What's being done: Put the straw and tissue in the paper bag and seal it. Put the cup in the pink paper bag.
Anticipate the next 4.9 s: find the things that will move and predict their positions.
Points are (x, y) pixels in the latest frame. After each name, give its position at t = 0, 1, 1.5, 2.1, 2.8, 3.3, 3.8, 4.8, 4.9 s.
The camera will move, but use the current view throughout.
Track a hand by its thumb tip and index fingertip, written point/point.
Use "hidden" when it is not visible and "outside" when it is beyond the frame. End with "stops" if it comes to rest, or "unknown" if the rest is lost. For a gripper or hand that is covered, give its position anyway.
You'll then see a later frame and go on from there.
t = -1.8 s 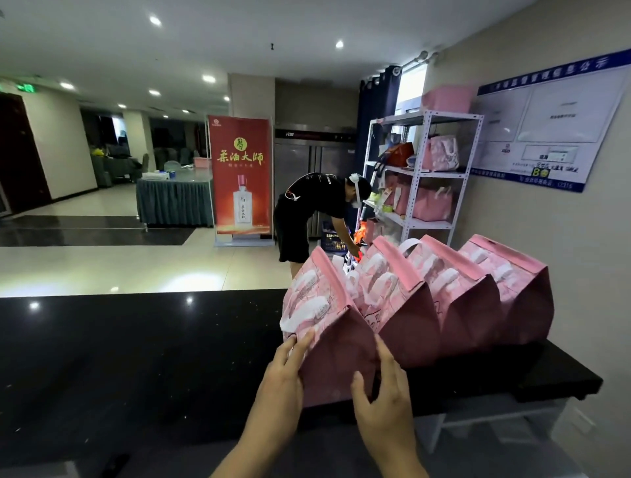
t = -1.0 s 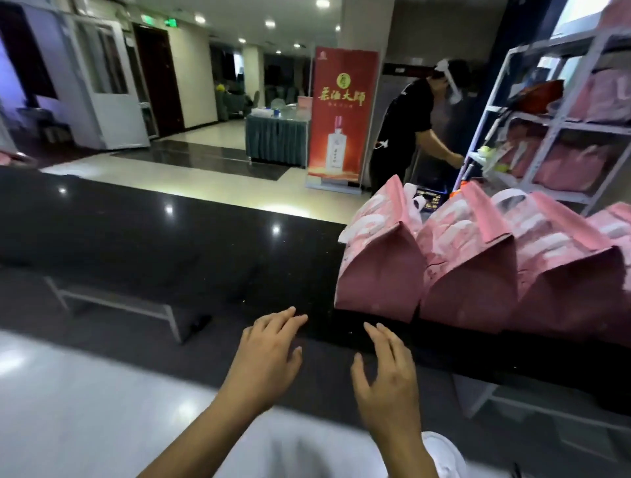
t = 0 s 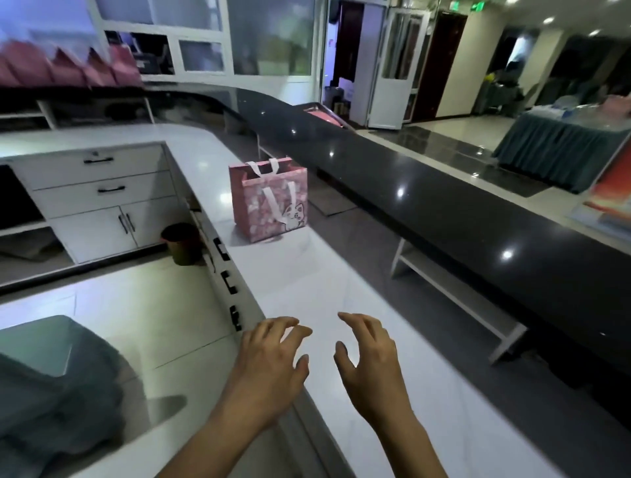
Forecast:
pink paper bag with white handles: (270, 200) (265, 190) (264, 201) (300, 221) (397, 367) outside outside outside outside
left hand: (305, 361)/(308, 336) (242, 185)/(244, 180) (236, 175)/(234, 180) (264, 197)/(272, 177) (341, 323)/(367, 278) outside/(571, 417) outside outside outside
right hand: (341, 346)/(340, 317) (285, 169)/(287, 168) (296, 173)/(296, 184) (315, 217)/(328, 209) (424, 431)/(464, 417) outside outside unknown

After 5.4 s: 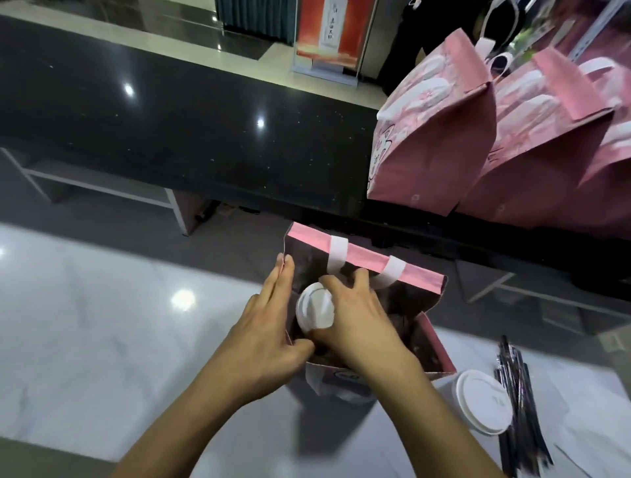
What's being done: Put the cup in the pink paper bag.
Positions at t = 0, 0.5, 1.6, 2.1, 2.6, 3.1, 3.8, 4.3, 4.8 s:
pink paper bag with white handles: (360, 310) (359, 312) (355, 321) (353, 323) (350, 322) (355, 321) (362, 319) (424, 343) (425, 342)
white lidded cup: (315, 307) (307, 305) (390, 329) stops
white lidded cup: (475, 401) (475, 401) (475, 401) (475, 393) (386, 333) (353, 318) (356, 318) (421, 339) (450, 349)
left hand: (306, 339)/(289, 250) (302, 338)/(288, 253) (316, 332)/(291, 249) (319, 338)/(291, 251) (309, 340)/(294, 252) (301, 341)/(297, 254) (302, 329)/(305, 244) (384, 362)/(368, 272) (432, 357)/(403, 275)
right hand: (308, 334)/(320, 281) (310, 325)/(314, 286) (380, 307)/(374, 302) (458, 406)/(497, 370) (356, 366)/(388, 293) (347, 340)/(365, 290) (356, 335)/(366, 290) (429, 357)/(435, 314) (472, 340)/(469, 323)

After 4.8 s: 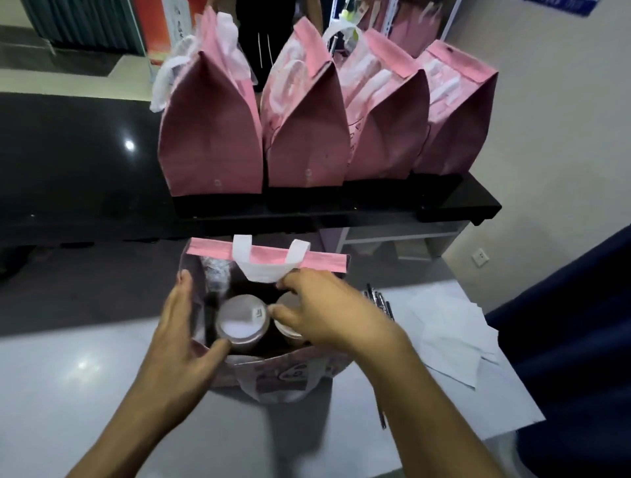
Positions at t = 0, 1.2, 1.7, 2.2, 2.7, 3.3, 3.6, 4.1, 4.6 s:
pink paper bag with white handles: (268, 320) (278, 323) (290, 323) (289, 325) (285, 326) (250, 325) stops
wrapped black straws: hidden (392, 301) (390, 321) (363, 237) hidden hidden hidden hidden hidden
left hand: (228, 338)/(191, 265) (219, 358)/(193, 282) (215, 368)/(189, 285) (221, 366)/(183, 280) (220, 347)/(186, 280) (356, 397)/(361, 351) (437, 393)/(437, 365) (447, 374)/(447, 349) (448, 354)/(442, 335)
right hand: (268, 305)/(275, 289) (388, 318)/(388, 312) (377, 329)/(381, 329) (356, 241)/(344, 234) (261, 342)/(255, 332) (397, 359)/(386, 340) (463, 368)/(456, 353) (460, 345)/(456, 338) (462, 307)/(460, 290)

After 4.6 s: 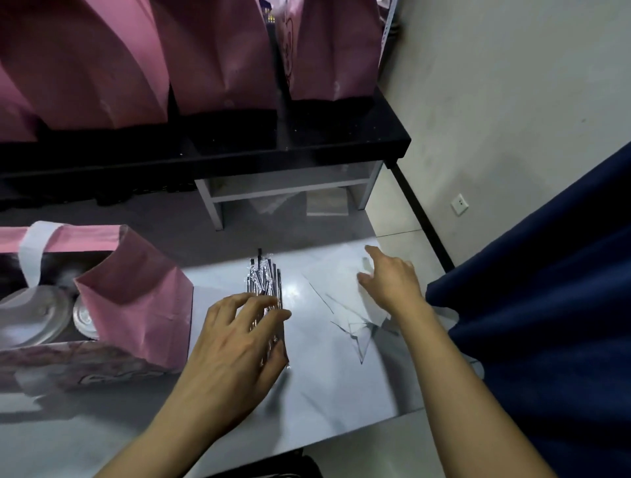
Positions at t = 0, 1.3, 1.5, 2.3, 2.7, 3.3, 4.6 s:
pink paper bag with white handles: (89, 313) (89, 313) (89, 313) (89, 313) (89, 313) (89, 313) (102, 317)
white tissue: (360, 296) (355, 293) (357, 291) (365, 295) (361, 305) (361, 303) outside
left hand: (277, 346)/(283, 319) (272, 343)/(280, 319) (271, 347)/(280, 323) (265, 361)/(274, 335) (266, 362)/(276, 336) (236, 372)/(249, 344) outside
right hand: (364, 273)/(368, 251) (363, 289)/(360, 280) (366, 291)/(362, 284) (367, 309)/(364, 306) (368, 310)/(366, 303) (367, 315)/(369, 312) (1, 263)/outside

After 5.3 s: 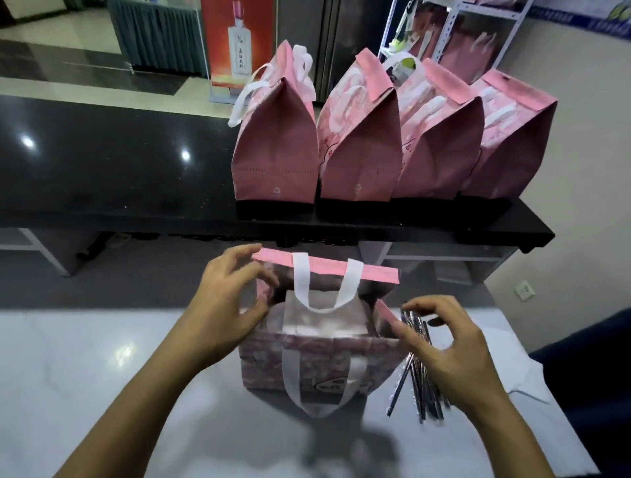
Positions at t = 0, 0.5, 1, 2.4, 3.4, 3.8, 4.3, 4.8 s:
pink paper bag with white handles: (320, 333) (324, 326) (323, 326) (322, 329) (314, 339) (311, 343) (305, 349) (262, 352)
left hand: (270, 300)/(277, 288) (268, 332)/(264, 305) (283, 312)/(282, 286) (285, 301)/(295, 285) (286, 305)/(287, 299) (264, 311)/(260, 304) (232, 307)/(241, 299) (210, 372)/(203, 366)
right hand: (392, 326)/(403, 313) (391, 303)/(392, 303) (362, 279)/(357, 269) (381, 285)/(400, 273) (329, 301)/(339, 293) (366, 309)/(367, 306) (374, 329)/(371, 321) (316, 377)/(322, 383)

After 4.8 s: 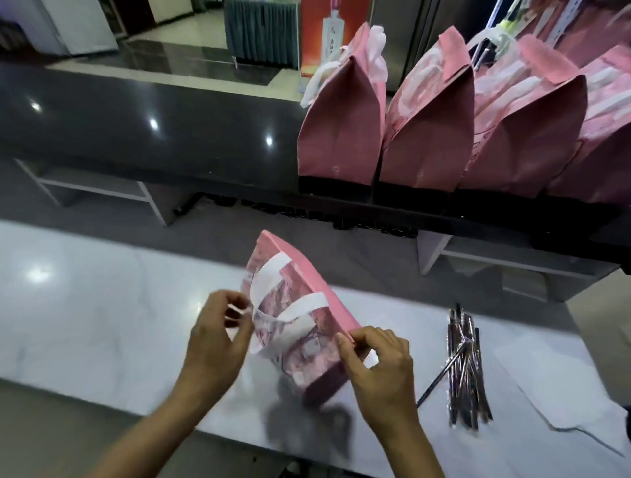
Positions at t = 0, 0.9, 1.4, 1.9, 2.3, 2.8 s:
pink paper bag with white handles: (301, 315) (228, 284) (119, 151) (204, 110) (239, 92) (253, 88)
left hand: (252, 314)/(246, 306) (190, 348)/(199, 297) (81, 239)/(81, 186) (171, 143)/(172, 132) (206, 120)/(208, 111) (221, 115)/(223, 107)
right hand: (340, 338)/(345, 347) (272, 345)/(258, 307) (179, 236)/(156, 188) (253, 144)/(252, 139) (273, 129)/(275, 129) (288, 123)/(291, 124)

